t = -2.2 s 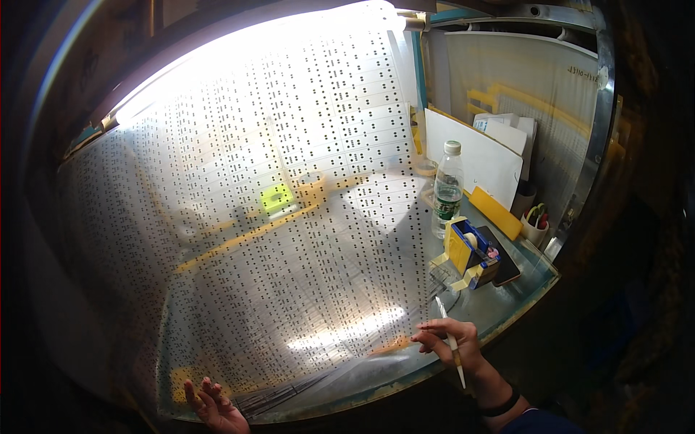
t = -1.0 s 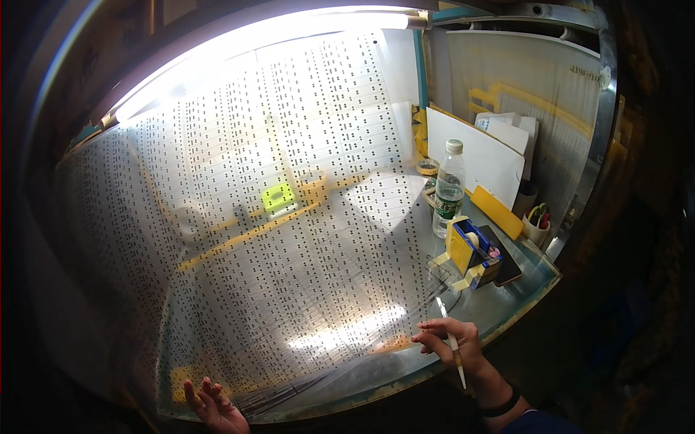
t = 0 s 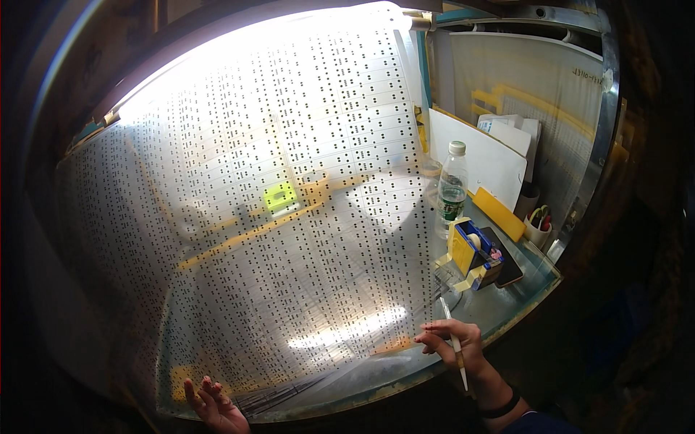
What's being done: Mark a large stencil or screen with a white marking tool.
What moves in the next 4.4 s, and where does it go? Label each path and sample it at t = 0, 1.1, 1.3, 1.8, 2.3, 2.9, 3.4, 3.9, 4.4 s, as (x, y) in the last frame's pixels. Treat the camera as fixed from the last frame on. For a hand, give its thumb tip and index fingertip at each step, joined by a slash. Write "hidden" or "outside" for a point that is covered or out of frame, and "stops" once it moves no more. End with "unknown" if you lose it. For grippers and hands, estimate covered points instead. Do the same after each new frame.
large transparent sheet with black printed marks: (267, 218) (267, 221) (267, 221) (264, 223) (252, 237) (242, 243) stops
right hand: (425, 338)/(423, 327) (425, 338)/(423, 328) (424, 338)/(423, 328) (424, 338)/(423, 326) (432, 331)/(434, 322) (433, 328)/(436, 320) stops

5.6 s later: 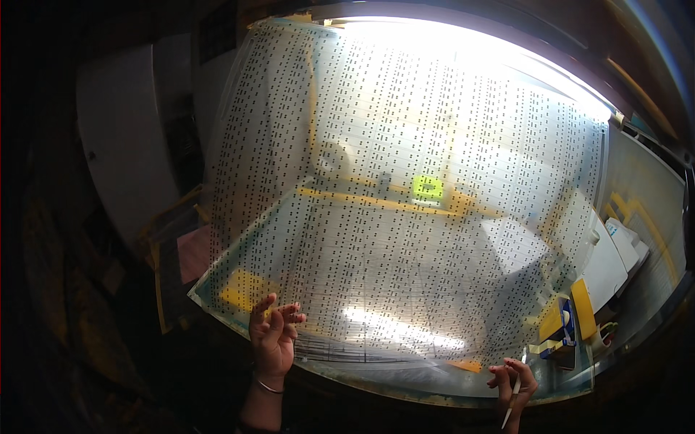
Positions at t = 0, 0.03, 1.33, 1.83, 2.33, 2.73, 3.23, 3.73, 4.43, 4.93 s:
large transparent sheet with black printed marks: (407, 209) (407, 209) (407, 209) (408, 210) (409, 207) (410, 209) (410, 208) (412, 208) (415, 209) (438, 206)

